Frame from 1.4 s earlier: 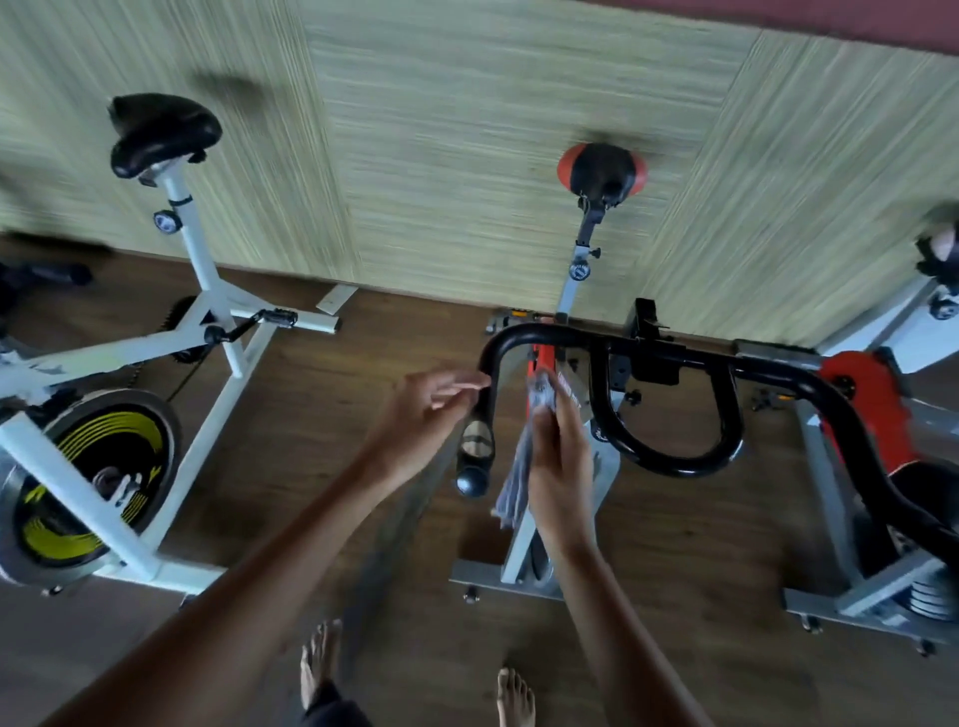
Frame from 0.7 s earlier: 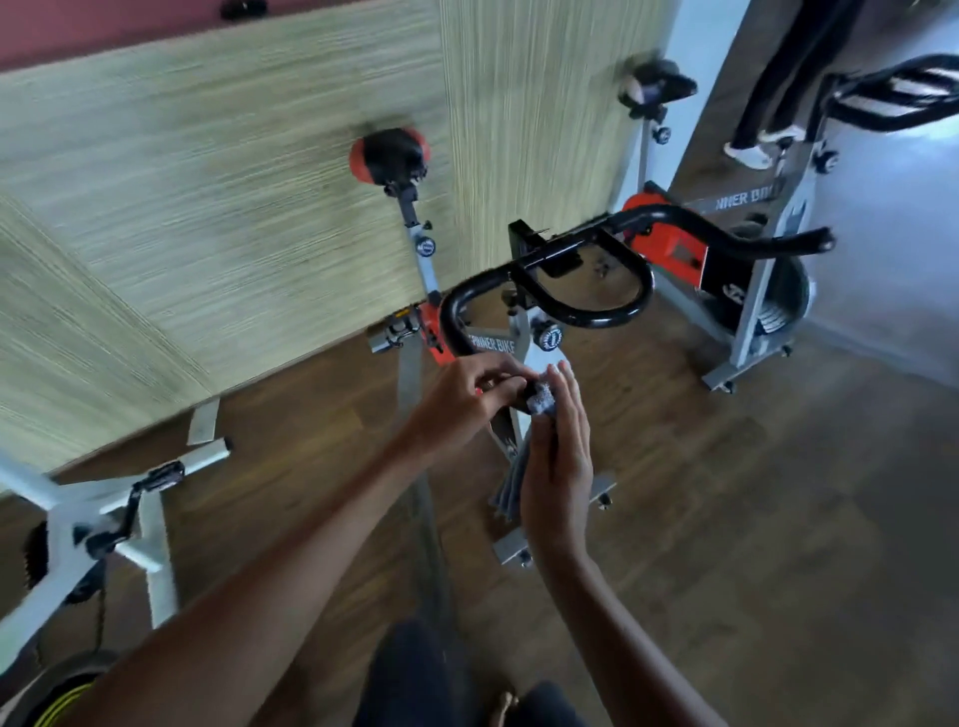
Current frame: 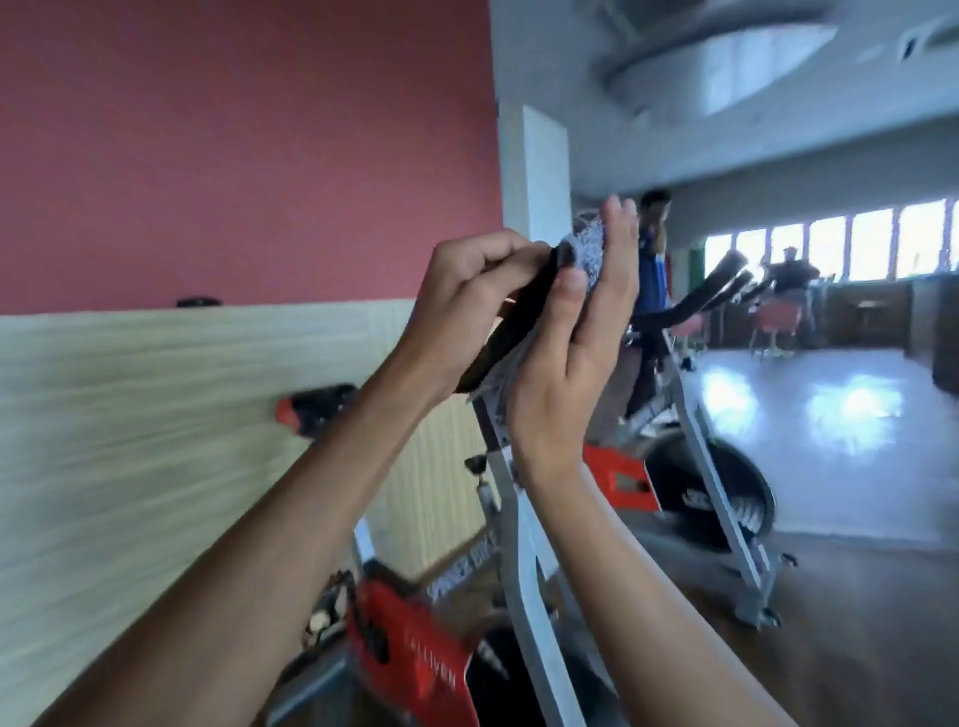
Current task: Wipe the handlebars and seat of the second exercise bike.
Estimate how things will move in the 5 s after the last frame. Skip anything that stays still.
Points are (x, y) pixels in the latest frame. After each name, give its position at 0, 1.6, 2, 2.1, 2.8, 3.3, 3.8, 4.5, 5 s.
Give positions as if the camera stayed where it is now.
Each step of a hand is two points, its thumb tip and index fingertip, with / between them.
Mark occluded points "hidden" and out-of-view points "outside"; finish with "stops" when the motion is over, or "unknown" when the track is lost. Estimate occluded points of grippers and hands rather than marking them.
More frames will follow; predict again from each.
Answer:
gray cleaning cloth: (577, 262) hidden (444, 344) (446, 347) (477, 370) (449, 472) (554, 520) outside outside
left hand: (547, 257)/(554, 288) (376, 343)/(422, 357) (364, 331)/(423, 349) (364, 332)/(422, 350) (377, 352)/(419, 349) (389, 475)/(401, 468) (471, 506)/(482, 533) outside outside

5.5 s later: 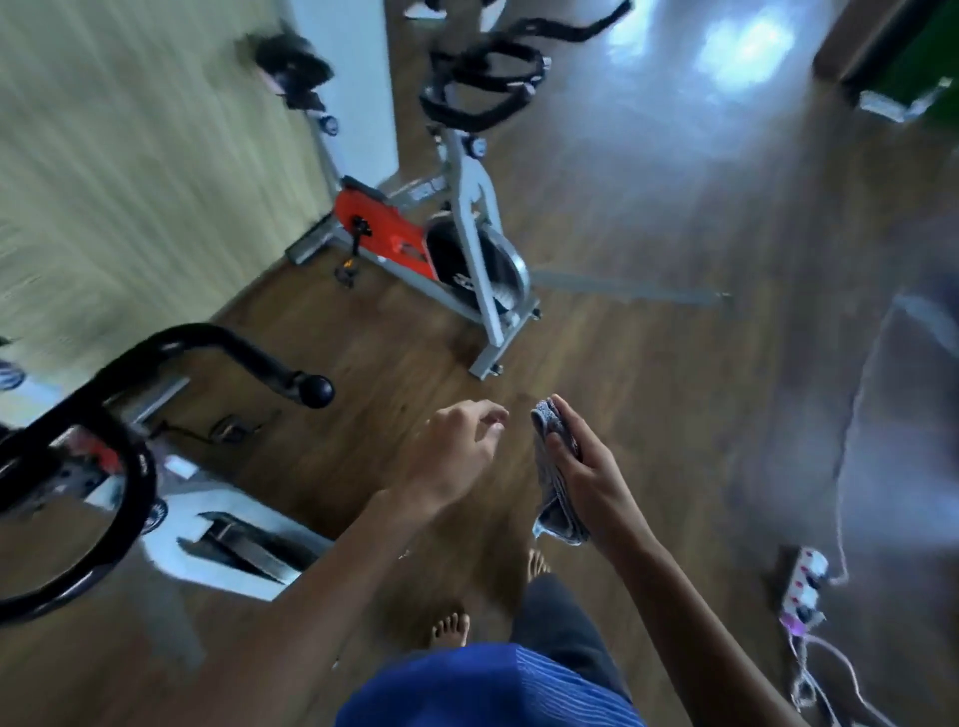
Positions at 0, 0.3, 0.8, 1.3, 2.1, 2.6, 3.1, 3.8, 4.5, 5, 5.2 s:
gray cleaning cloth: (553, 477) (475, 374) (414, 363) (333, 387) (293, 390) (279, 384) (235, 360) (160, 344) (97, 359) (215, 348) (289, 383)
left hand: (500, 427)/(507, 415) (420, 369)/(419, 365) (395, 442)/(383, 429) (321, 392)/(292, 392) (330, 379)/(289, 402) (323, 367)/(296, 372) (307, 374)/(277, 372) (236, 359)/(202, 344) (239, 334)/(215, 347) (324, 371)/(329, 418) (331, 390)/(306, 412)
right hand: (547, 434)/(548, 396) (452, 345)/(435, 320) (382, 352)/(340, 348) (345, 383)/(295, 363) (328, 416)/(294, 377) (295, 389)/(273, 353) (256, 359)/(228, 338) (174, 337)/(130, 350) (76, 359)/(32, 386) (211, 329)/(186, 376) (284, 365)/(257, 406)

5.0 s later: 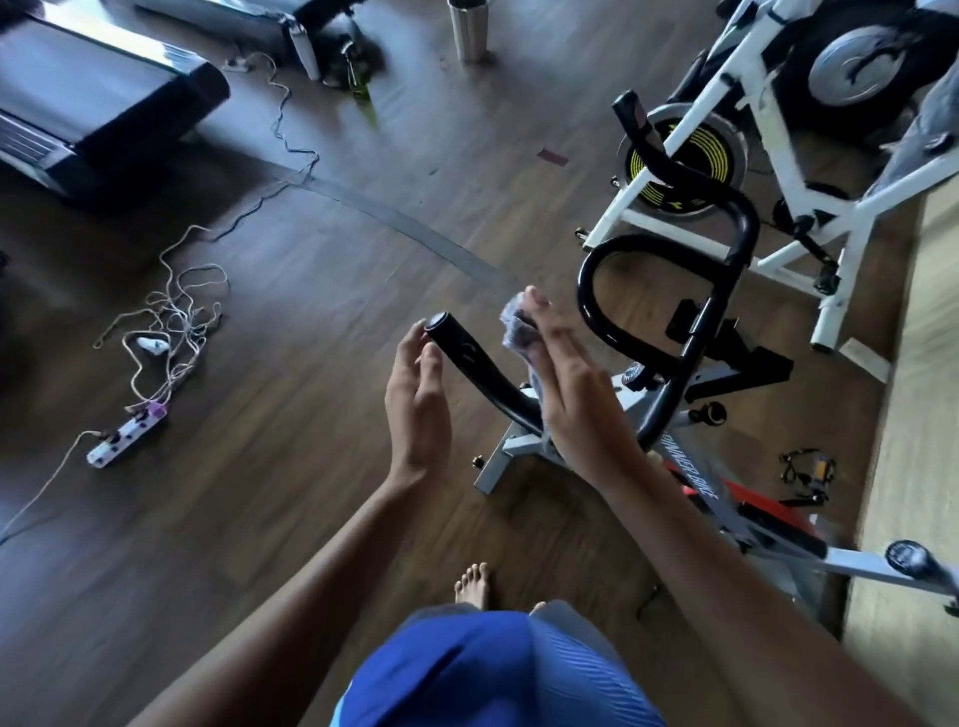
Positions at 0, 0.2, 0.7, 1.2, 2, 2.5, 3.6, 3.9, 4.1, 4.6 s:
gray cleaning cloth: (518, 330) (454, 318) (429, 338) (465, 385) (574, 440) (642, 398) (629, 443) (618, 439) (608, 443) (561, 406)
left hand: (433, 347)/(432, 325) (430, 340)/(447, 319) (431, 346)/(446, 327) (426, 341)/(443, 327) (523, 427)/(521, 395) (537, 445)/(524, 400) (540, 448)/(525, 401) (538, 447)/(525, 400) (535, 448)/(526, 398) (388, 383)/(392, 350)
right hand: (527, 343)/(528, 297) (466, 343)/(470, 288) (445, 362)/(428, 299) (487, 413)/(472, 345) (583, 472)/(566, 423) (655, 414)/(637, 385) (641, 468)/(623, 425) (619, 463)/(607, 420) (623, 462)/(608, 419) (555, 363)/(543, 326)

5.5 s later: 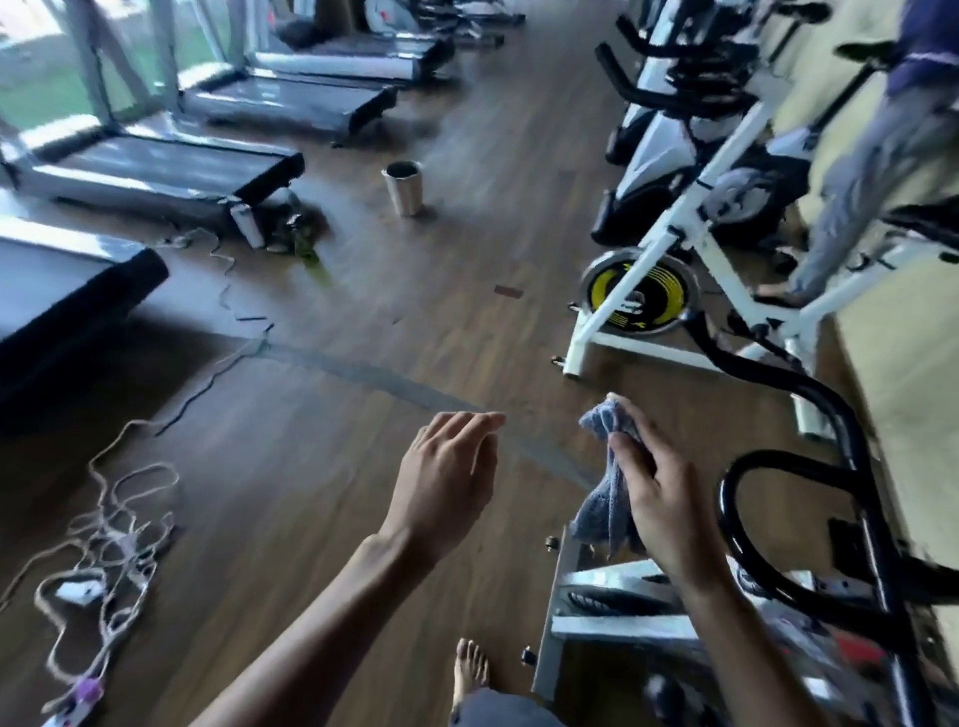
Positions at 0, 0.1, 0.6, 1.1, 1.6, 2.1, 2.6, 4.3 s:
gray cleaning cloth: (607, 483) (624, 470) (723, 475) (627, 479) (569, 592) (603, 652) (667, 694) hidden
left hand: (496, 431)/(509, 419) (537, 401)/(550, 394) (698, 391)/(726, 399) (713, 464)/(730, 489) (707, 555)/(724, 594) (701, 694)/outside (693, 688)/(669, 716) (853, 601)/(894, 588)
right hand: (619, 437)/(614, 397) (639, 421)/(639, 384) (775, 443)/(801, 413) (695, 492)/(765, 485) (614, 639)/(683, 662) (597, 673)/(625, 723) (665, 680)/(661, 726) unknown

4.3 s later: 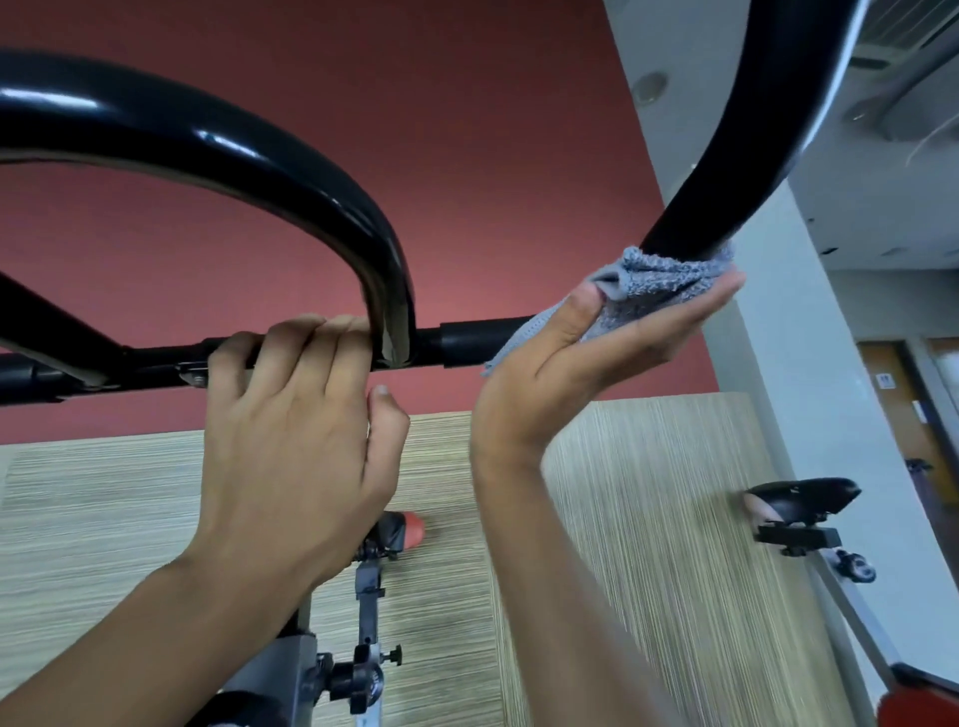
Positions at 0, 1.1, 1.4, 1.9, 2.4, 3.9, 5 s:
gray cleaning cloth: hidden (545, 405) (509, 316) (468, 338) (471, 342) (568, 320) (675, 233)
left hand: (364, 381)/(344, 345) (330, 317)/(321, 387) (315, 323)/(336, 365) (347, 370)/(358, 361) (367, 526)/(347, 426) (605, 288)/(598, 333) (731, 147)/(771, 222)

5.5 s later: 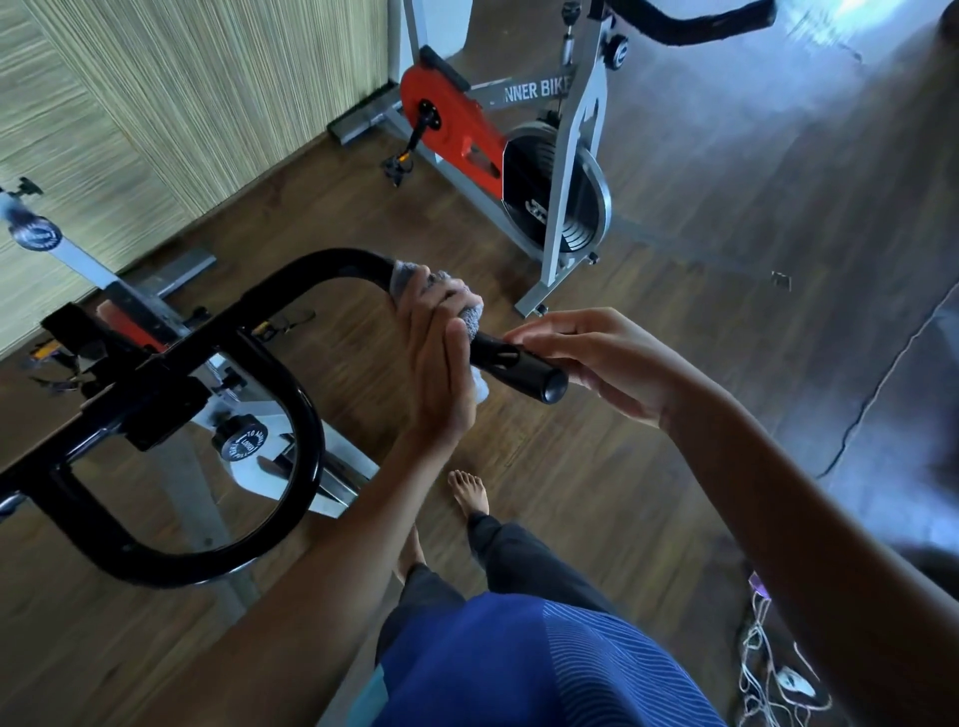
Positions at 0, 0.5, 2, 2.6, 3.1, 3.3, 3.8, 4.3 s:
gray cleaning cloth: (447, 304) (512, 347) (353, 239) (328, 291) (341, 290) (368, 258) (580, 131) outside
left hand: (443, 323)/(471, 303) (504, 370)/(518, 330) (252, 263)/(261, 262) (249, 265)/(262, 292) (244, 253)/(265, 267) (263, 218)/(272, 218) (503, 62)/(484, 60) outside
right hand: (525, 347)/(505, 346) (543, 350)/(536, 351) (332, 236)/(368, 234) (310, 266)/(329, 258) (328, 249)/(314, 220) (365, 202)/(344, 160) (588, 70)/(568, 32) outside

